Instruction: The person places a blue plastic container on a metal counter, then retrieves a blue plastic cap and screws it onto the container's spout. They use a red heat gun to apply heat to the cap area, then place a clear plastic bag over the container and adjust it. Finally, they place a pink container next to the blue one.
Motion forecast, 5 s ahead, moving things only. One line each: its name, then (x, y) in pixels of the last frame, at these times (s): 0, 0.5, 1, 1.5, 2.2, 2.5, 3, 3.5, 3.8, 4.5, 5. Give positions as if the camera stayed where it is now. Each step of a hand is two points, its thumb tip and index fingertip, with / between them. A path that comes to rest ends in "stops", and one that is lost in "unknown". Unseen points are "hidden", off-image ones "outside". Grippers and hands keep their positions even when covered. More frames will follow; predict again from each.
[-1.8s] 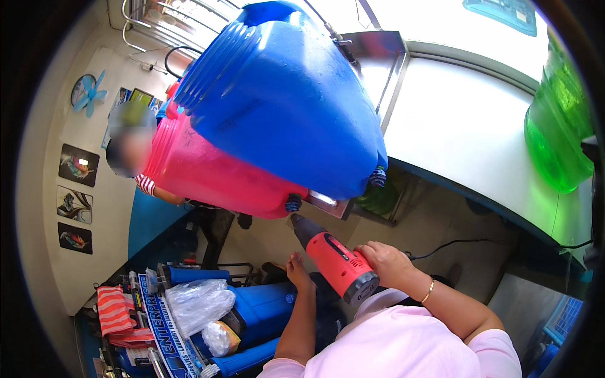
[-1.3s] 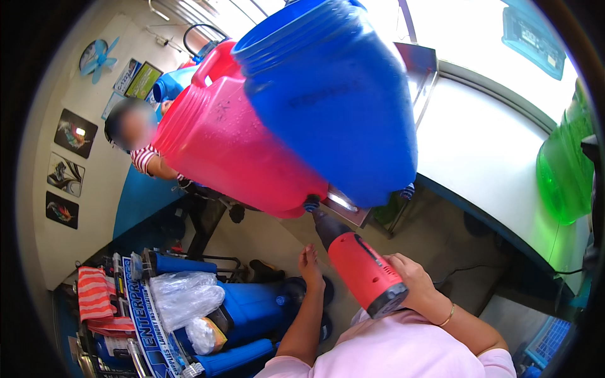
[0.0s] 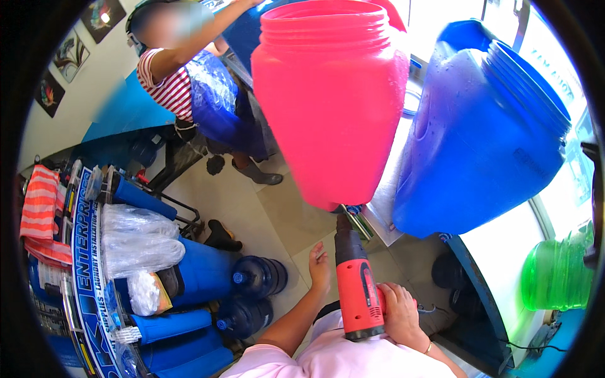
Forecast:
red heat gun: (357, 286) (410, 304) (527, 368) (539, 339) hidden hidden hidden hidden (537, 329) stops
pink plastic water container: (331, 104) (331, 104) (331, 104) (331, 104) (357, 112) (349, 107) (361, 101) (358, 83) stops
light blue plastic water container: (244, 33) (244, 33) (244, 33) (244, 33) (244, 33) (244, 33) (244, 33) (244, 33) (244, 33) (244, 33) (309, 46)
left hand: (325, 256)/(320, 243) (339, 222)/(328, 207) (323, 194)/(313, 187) (337, 203)/(324, 191) (348, 199)/(306, 190) (356, 193)/(311, 149) (358, 185)/(322, 146) (288, 221)/(279, 210) (326, 203)/(298, 158) (296, 36)/(281, 13) outside
right hand: (378, 309)/(380, 285) (384, 323)/(392, 301) (485, 360)/(485, 353) (530, 333)/(522, 331) (521, 333)/(513, 331) (486, 283)/(494, 281) (412, 267)/(408, 258) (384, 278)/(380, 272) (380, 237)/(405, 211) (373, 210)/(404, 195) (388, 252)/(410, 243)

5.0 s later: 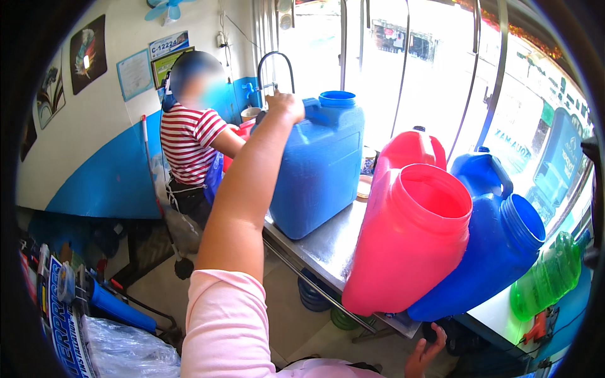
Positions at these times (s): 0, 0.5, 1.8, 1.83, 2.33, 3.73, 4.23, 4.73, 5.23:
dark blue plastic water container: (487, 236) (487, 236) (476, 250) (476, 250) (463, 247) (415, 226) (413, 223) (451, 249) (442, 259)
light blue plastic water container: (317, 165) (299, 187) (282, 150) (283, 151) (286, 178) stops
left hand: (296, 106)/(291, 102) (272, 105)/(284, 97) (272, 104)/(269, 92) (273, 103)/(269, 91) (328, 194)/(300, 146) (408, 320)/(371, 299) (411, 318)/(362, 301) (392, 305)/(377, 272) (388, 267)/(373, 256)
right hand: (422, 340)/(436, 328) (419, 342)/(430, 329) (410, 338)/(420, 328) (414, 336)/(426, 327) (473, 309)/(466, 295) (457, 236)/(447, 233) (473, 251)/(463, 243) (479, 301)/(469, 289) (435, 343)/(466, 314)

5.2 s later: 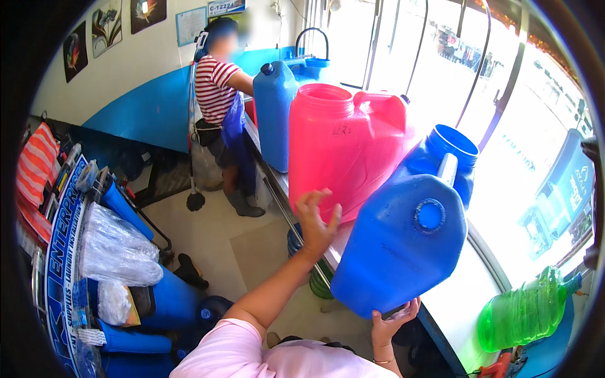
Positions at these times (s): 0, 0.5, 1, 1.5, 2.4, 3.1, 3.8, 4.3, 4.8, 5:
dark blue plastic water container: (406, 232) (417, 228) (434, 225) (433, 221) (411, 214) (386, 210) stops
pink plastic water container: (345, 146) (348, 157) (322, 164) (348, 155) (321, 144) (312, 141) stops
clear plastic bag: hidden hidden hidden hidden hidden hidden (112, 254) (114, 254) (116, 260) (108, 267)
left hand: (340, 206)/(327, 189) (327, 134)/(331, 94) (271, 109)/(279, 96) (359, 80)/(351, 78) (317, 98)/(338, 98) (347, 117)/(351, 105) (125, 278)/(116, 284) (83, 261)/(77, 271) (77, 265)/(77, 271) (71, 261)/(70, 266)
right hand: (372, 312)/(416, 299) (384, 313)/(420, 296) (426, 306)/(434, 290) (419, 306)/(429, 290) (408, 292)/(411, 278) (418, 257)/(429, 247) (324, 280)/(326, 268) (324, 313)/(325, 309) (329, 327)/(329, 326) (329, 332)/(329, 332)

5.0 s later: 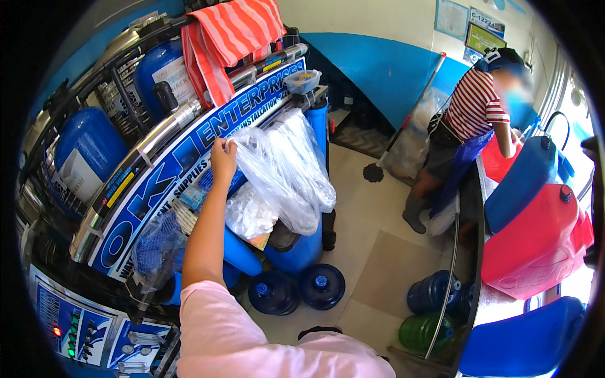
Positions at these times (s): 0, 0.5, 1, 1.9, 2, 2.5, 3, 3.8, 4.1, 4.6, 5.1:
dark blue plastic water container: (523, 340) (523, 340) (523, 340) (523, 340) (523, 340) (528, 327) (537, 320) (515, 300) (501, 294) (496, 307) (483, 316)
clear plastic bag: (276, 180) (265, 208) (303, 254) (412, 306) (407, 307) (399, 317) (409, 283) (420, 257) (411, 249) (434, 233) (441, 217)
left hand: (233, 142)/(228, 146) (221, 235)/(223, 222) (227, 265)/(241, 235) (364, 278)/(375, 269) (365, 272)/(378, 262) (394, 296)/(409, 290) (416, 256)/(435, 248) (422, 248)/(447, 239) (429, 243)/(449, 234) (445, 222)/(447, 212) (427, 204)/(431, 186)
right hand: outside/(389, 376) (352, 263)/(369, 253) (364, 252)/(362, 244) (456, 335)/(448, 329) (451, 347)/(444, 341) unknown

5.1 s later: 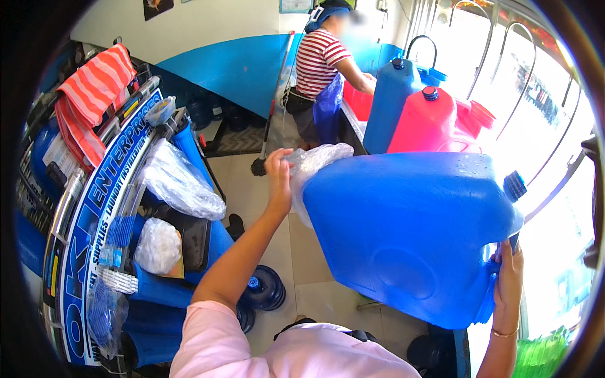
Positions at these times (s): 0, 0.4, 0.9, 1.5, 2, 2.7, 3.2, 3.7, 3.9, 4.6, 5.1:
dark blue plastic water container: (411, 234) (411, 241) (417, 237) (413, 227) (413, 227) (411, 234) (403, 228) (405, 234) (401, 242) (400, 250) (388, 261)
clear plastic bag: (312, 172) (306, 169) (324, 162) (339, 154) (337, 165) (337, 175) (322, 167) (325, 156) (318, 167) (315, 173) (316, 182)
left hand: (286, 166)/(287, 150) (315, 237)/(283, 216) (317, 234)/(303, 227) (317, 250)/(313, 246) (294, 250)/(302, 242) (304, 223)/(321, 220) (315, 240)/(327, 234) (300, 159)/(308, 151) (330, 136)/(330, 138) (350, 128)/(345, 124) (338, 172)/(334, 169)
right hand: (505, 235)/(498, 235) (500, 256)/(495, 266) (504, 271)/(493, 278) (490, 272)/(480, 279) (493, 281)/(482, 285) (489, 293)/(478, 295) (468, 302)/(474, 290) (478, 301)/(466, 303) (472, 300)/(461, 304) (467, 302)/(459, 309) (451, 302)/(449, 305)

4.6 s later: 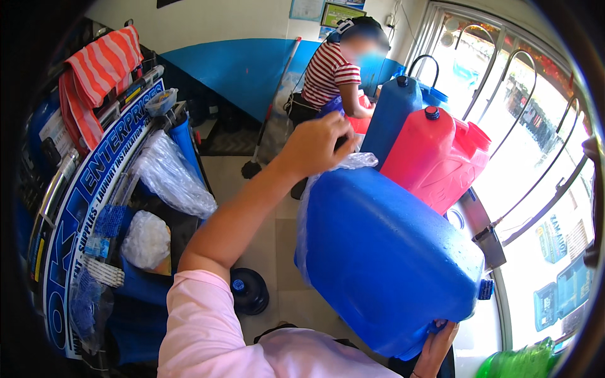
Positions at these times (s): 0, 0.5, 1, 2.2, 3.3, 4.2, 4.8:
dark blue plastic water container: (389, 262) (378, 270) (389, 268) (387, 265) (377, 255) (377, 246) (379, 249)
clear plastic bag: (317, 180) (311, 190) (357, 177) (350, 206) hidden hidden hidden
left hand: (355, 140)/(350, 135) (334, 181)/(331, 178) (369, 158)/(358, 156) (363, 226)/(373, 202) unknown
right hand: (455, 312)/(447, 318) (440, 311)/(438, 315) (442, 314)/(439, 318) (448, 314)/(437, 317) stops

